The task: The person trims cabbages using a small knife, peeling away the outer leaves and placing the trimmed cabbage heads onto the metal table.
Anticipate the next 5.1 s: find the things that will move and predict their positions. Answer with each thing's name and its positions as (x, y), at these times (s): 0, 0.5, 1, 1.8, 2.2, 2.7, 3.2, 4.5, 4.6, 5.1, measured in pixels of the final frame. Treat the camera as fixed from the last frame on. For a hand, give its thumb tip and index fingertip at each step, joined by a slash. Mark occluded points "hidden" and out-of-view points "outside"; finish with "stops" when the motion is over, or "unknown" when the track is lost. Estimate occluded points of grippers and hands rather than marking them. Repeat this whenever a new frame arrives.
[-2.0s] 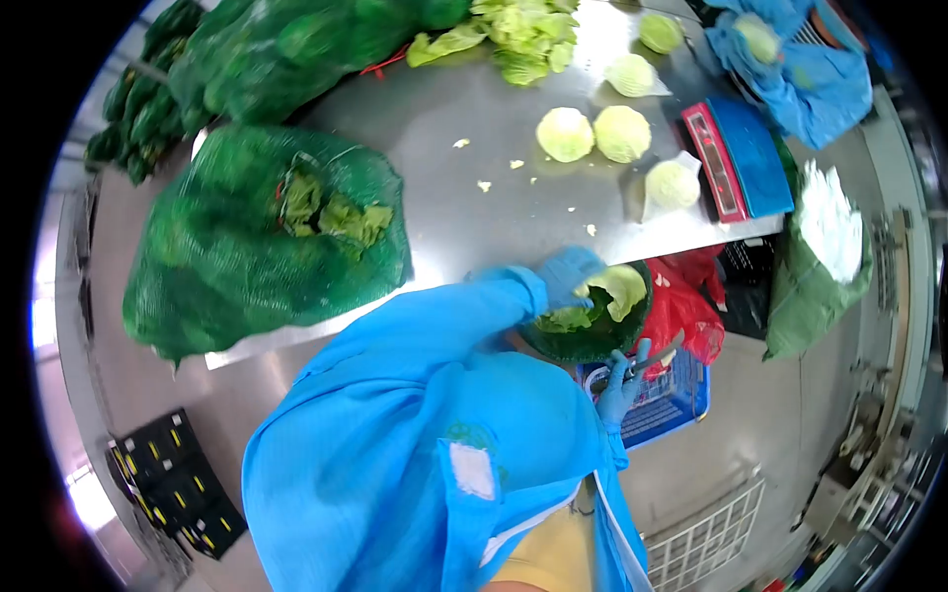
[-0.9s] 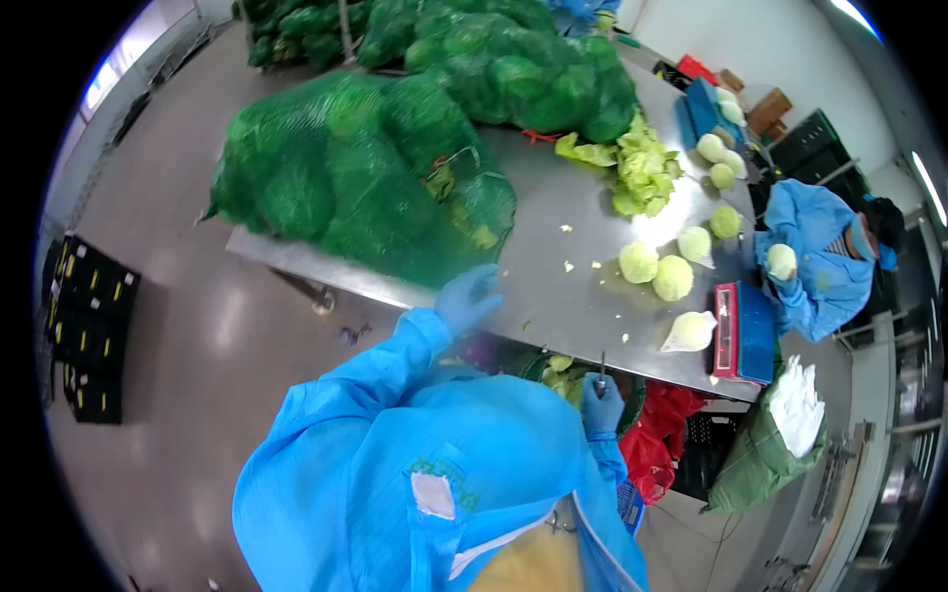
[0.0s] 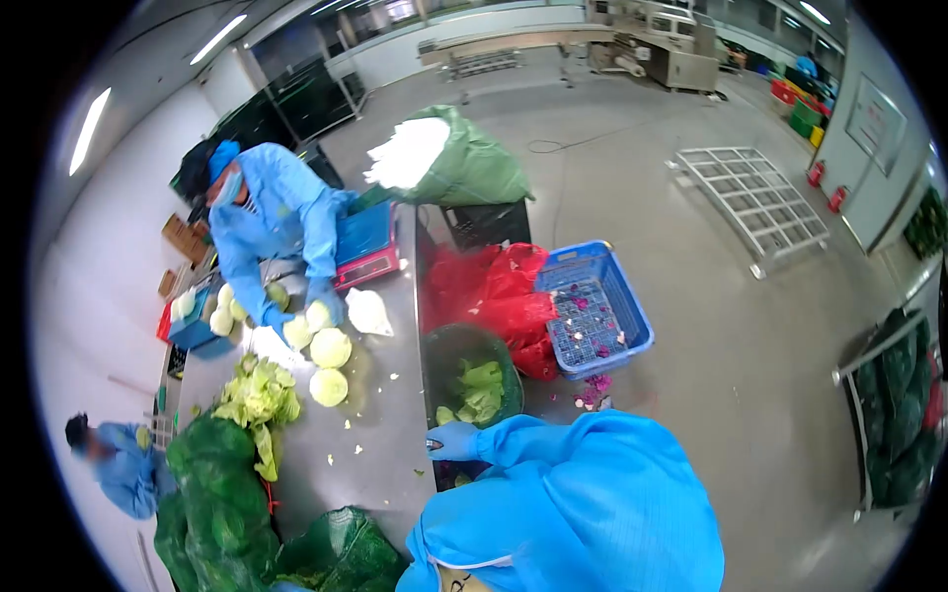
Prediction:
small knife: (427, 443) (445, 405) (451, 378) (427, 387) (402, 404) (402, 426) (398, 435) (399, 455) (399, 453) (406, 444)
pale green cabbage head: hidden hidden hidden (284, 566) (356, 513) (399, 468) (397, 474) (388, 464) stops
left hand: (284, 546)/(275, 554) (327, 458)/(311, 454) (338, 430)/(324, 423) (273, 584)/(270, 563) (331, 531)/(335, 502) (414, 471)/(369, 469) (423, 482)/(373, 480) (409, 465)/(358, 468) stops
right hand: (431, 458)/(434, 449) (453, 423)/(457, 418) (460, 396)/(464, 393) (434, 411)/(435, 408) (422, 429)/(420, 424) (420, 449)/(417, 440) (413, 464)/(421, 458) (427, 455)/(423, 445) (425, 451)/(422, 442) (424, 439)/(423, 434)

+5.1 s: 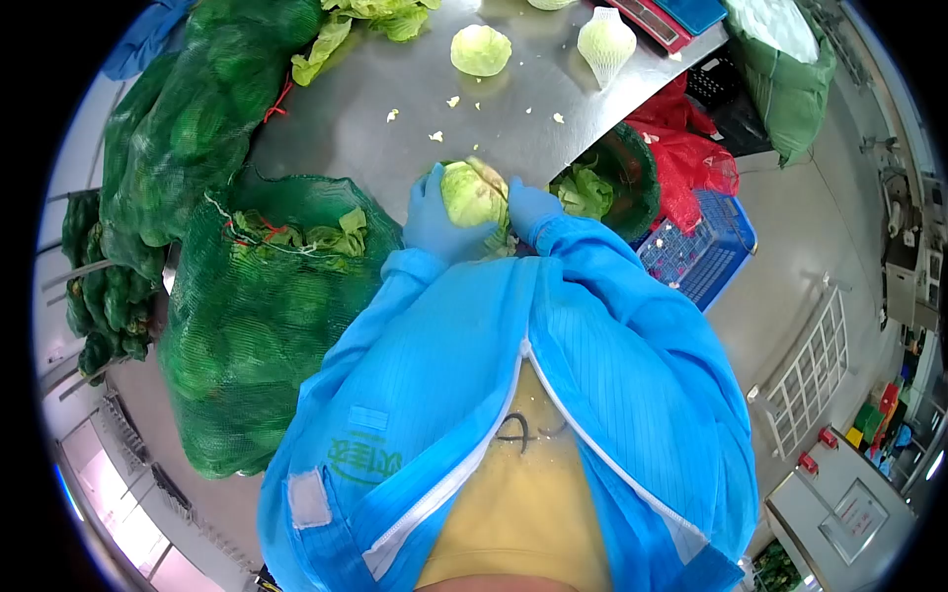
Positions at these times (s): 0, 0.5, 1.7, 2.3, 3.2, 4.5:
small knife: (493, 185) (507, 169) hidden hidden (581, 153) hidden
cabbage stem slice with leaves: hidden (494, 163) (553, 204) hidden hidden hidden
left hand: (491, 223)/(434, 165) (485, 232)/(420, 170) (462, 204)/(429, 167) (498, 205)/(440, 160) (490, 217)/(433, 169) (481, 244)/(434, 173)
right hand: (517, 202)/(520, 194) (503, 204)/(497, 198) (571, 194)/(578, 175) (512, 188)/(525, 164) (574, 183)/(592, 160) (561, 181)/(571, 176)

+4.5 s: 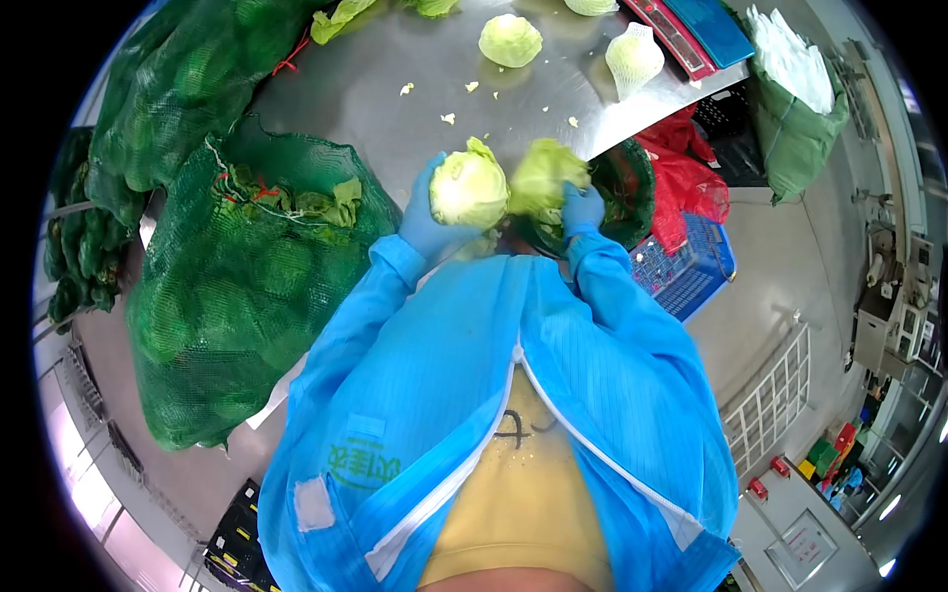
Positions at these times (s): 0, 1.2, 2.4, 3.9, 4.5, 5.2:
small knife: hidden (495, 160) hidden (544, 156) (624, 173) (510, 179)
pale green cabbage head: (468, 189) (485, 170) (480, 175) (485, 187) (464, 188) (501, 186)
curled green cabbage leaf: hidden hidden hidden (519, 160) (575, 194) hidden
left hand: (482, 235)/(445, 155) (507, 203)/(451, 145) (493, 202)/(441, 151) (486, 228)/(464, 153) (477, 195)/(430, 166) (519, 217)/(469, 155)
right hand: (563, 184)/(573, 181) (515, 183)/(517, 154) (589, 189)/(601, 187) (524, 157)/(533, 151) (595, 187)/(622, 186) (534, 200)/(534, 167)

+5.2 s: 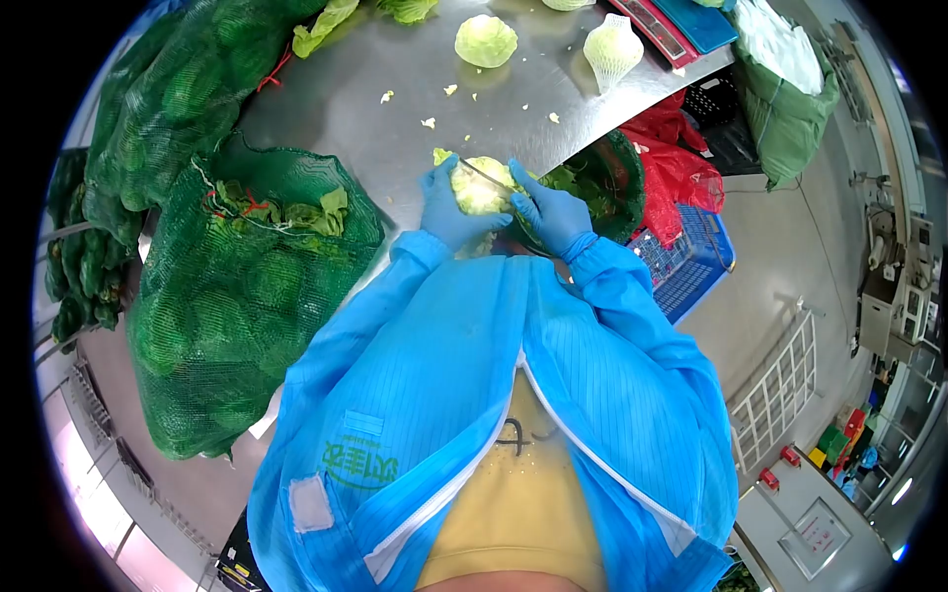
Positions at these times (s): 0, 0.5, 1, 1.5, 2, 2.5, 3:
small knife: (490, 179) (525, 162) (551, 150) (557, 152) (563, 155) (616, 154) hidden
pale green cabbage head: (481, 186) (495, 189) (467, 212) (455, 196) (454, 191) (442, 179) (465, 192)
ruffled pale cabbage leaf: hidden (519, 171) (513, 172) (559, 177) hidden hidden hidden
long pale cabbage leaf: hidden hidden hidden hidden (509, 181) (551, 160) (555, 148)
left hand: (502, 216)/(449, 158) (510, 224)/(463, 159) (471, 248)/(443, 174) (459, 226)/(422, 173) (440, 222)/(416, 182) (447, 194)/(412, 162) (467, 225)/(445, 160)
right hand: (514, 198)/(514, 165) (531, 177)/(535, 160) (534, 170)/(548, 167) (498, 193)/(535, 160) (541, 176)/(545, 173) (588, 167)/(601, 165) (491, 181)/(494, 155)

